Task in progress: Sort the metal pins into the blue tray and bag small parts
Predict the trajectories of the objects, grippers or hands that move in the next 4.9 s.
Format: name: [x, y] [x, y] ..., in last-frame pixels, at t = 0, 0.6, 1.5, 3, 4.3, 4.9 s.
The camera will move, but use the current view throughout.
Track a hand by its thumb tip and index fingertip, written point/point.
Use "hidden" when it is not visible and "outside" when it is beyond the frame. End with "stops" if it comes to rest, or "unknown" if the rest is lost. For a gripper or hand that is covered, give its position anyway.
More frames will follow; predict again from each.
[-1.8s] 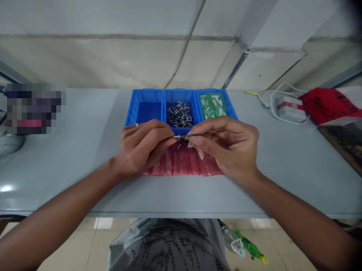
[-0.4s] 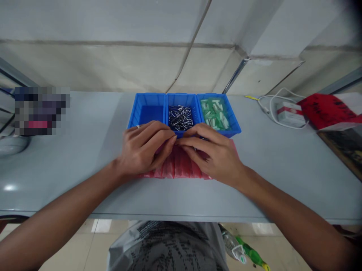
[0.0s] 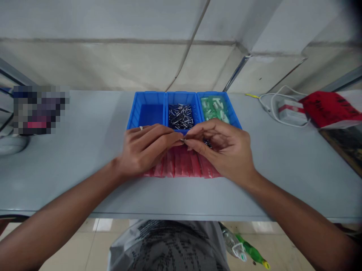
left hand: [175, 143]/[180, 137] [173, 140]/[171, 140] [173, 139]/[171, 140] [166, 136]/[165, 142] [172, 135]/[172, 136] [175, 141]/[173, 138]
right hand: [187, 143]/[188, 135] [192, 143]/[195, 137] [194, 140]/[197, 133] [188, 149]/[178, 146] [192, 141]/[193, 134] [194, 140]/[197, 134]

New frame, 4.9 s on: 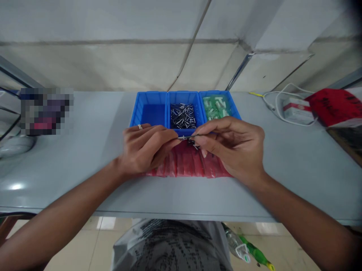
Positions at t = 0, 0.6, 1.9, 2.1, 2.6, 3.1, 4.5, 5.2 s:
left hand: [177, 141]/[175, 138] [179, 142]/[176, 139] [172, 139]/[165, 147] [172, 139]/[164, 148] [172, 139]/[163, 149] [173, 138]/[163, 150] [178, 141]/[174, 138] [176, 143]/[171, 143]
right hand: [196, 140]/[199, 133] [197, 139]/[201, 133] [190, 148]/[182, 145] [192, 147]/[183, 145] [191, 151]/[180, 151] [191, 148]/[182, 149] [198, 142]/[203, 133] [197, 143]/[200, 134]

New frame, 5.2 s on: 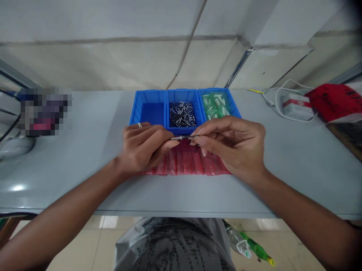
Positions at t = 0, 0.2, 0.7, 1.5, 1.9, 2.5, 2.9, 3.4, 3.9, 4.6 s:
metal pin with silver sleeve: [182, 138] [186, 113] hidden hidden hidden hidden hidden hidden hidden hidden
left hand: [175, 141]/[171, 141] [166, 133]/[165, 139] [169, 134]/[165, 143] [171, 134]/[164, 146] [182, 149]/[185, 143] [177, 141]/[172, 142] [178, 140]/[176, 138] [181, 145]/[175, 140] [182, 143]/[173, 139] [169, 121]/[172, 113]
right hand: [197, 140]/[200, 132] [203, 124]/[205, 113] [192, 146]/[180, 144] [191, 139]/[185, 141] [185, 154]/[195, 140] [194, 141]/[198, 135] [195, 140]/[199, 133] [194, 141]/[199, 136] [198, 139]/[203, 133] [189, 150]/[179, 147]

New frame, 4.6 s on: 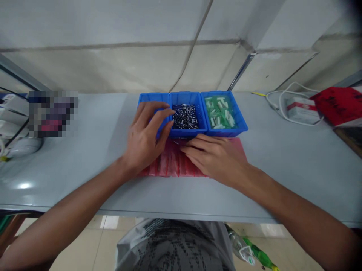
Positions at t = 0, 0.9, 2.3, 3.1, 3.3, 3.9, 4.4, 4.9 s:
left hand: [172, 124]/[175, 115] [182, 143]/[189, 133] [181, 143]/[179, 137] [179, 142]/[178, 139] [181, 141]/[177, 138] [168, 128]/[167, 135] [171, 132]/[169, 137] [188, 150]/[185, 141]
right hand: [191, 152]/[181, 149] [197, 138]/[193, 119] [198, 141]/[201, 135] [199, 139]/[202, 133] [197, 142]/[199, 136] [197, 144]/[186, 141] [193, 145]/[183, 141] [199, 135]/[202, 131]

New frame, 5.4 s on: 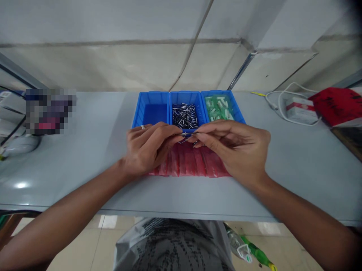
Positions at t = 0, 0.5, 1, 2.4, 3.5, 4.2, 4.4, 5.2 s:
left hand: [180, 136]/[179, 133] [180, 139]/[178, 137] [172, 134]/[173, 137] [180, 142]/[176, 142] [174, 132]/[173, 135] [179, 138]/[182, 130] [180, 139]/[180, 132] [173, 132]/[176, 132]
right hand: [200, 138]/[200, 131] [200, 140]/[203, 134] [200, 137]/[190, 126] [199, 139]/[200, 135] [194, 146]/[183, 144] [199, 138]/[201, 132] [200, 137]/[204, 132] [198, 148]/[187, 146]

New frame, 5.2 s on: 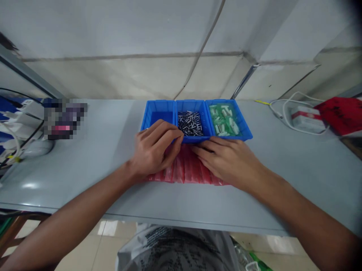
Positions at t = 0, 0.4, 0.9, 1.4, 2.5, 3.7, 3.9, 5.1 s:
metal pin with silver sleeve: hidden hidden [206, 152] [192, 142] hidden hidden hidden hidden
left hand: [179, 140]/[182, 139] [180, 141]/[184, 140] [190, 151]/[190, 143] [184, 144]/[183, 142] [176, 129]/[176, 132] [184, 145]/[185, 143] [187, 149]/[184, 144] [179, 136]/[184, 134]
right hand: [202, 155]/[192, 153] [204, 149]/[191, 147] [206, 142]/[202, 125] [203, 150]/[204, 142] [201, 153]/[190, 149] [202, 149]/[206, 143] [204, 148]/[209, 143] [195, 155]/[184, 149]

